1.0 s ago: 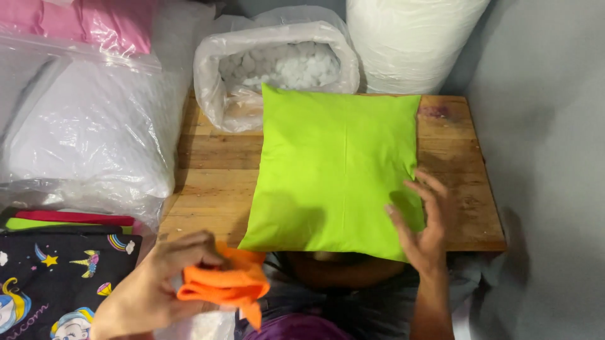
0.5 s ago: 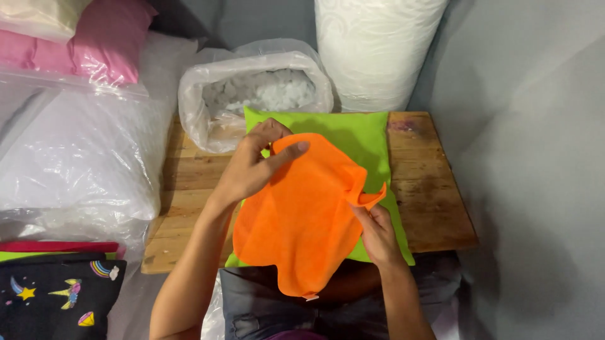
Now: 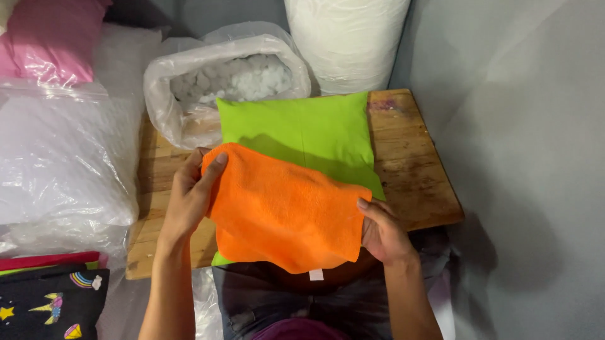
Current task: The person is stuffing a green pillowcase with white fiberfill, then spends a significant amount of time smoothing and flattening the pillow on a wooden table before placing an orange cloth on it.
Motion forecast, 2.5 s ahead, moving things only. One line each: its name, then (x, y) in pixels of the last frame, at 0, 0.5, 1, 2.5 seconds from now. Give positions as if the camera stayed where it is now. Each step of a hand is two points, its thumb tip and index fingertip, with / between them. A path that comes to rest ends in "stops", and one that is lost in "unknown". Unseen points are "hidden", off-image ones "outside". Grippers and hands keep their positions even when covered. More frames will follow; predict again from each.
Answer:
orange cloth: (284, 210) (280, 227) (277, 225) (290, 212)
left hand: (218, 155)/(221, 169) (316, 250)/(319, 235) (307, 239)/(310, 233) outside/(197, 337)
right hand: (343, 196)/(354, 218) (341, 216)/(310, 211) (331, 213)/(305, 206) (361, 177)/(335, 166)

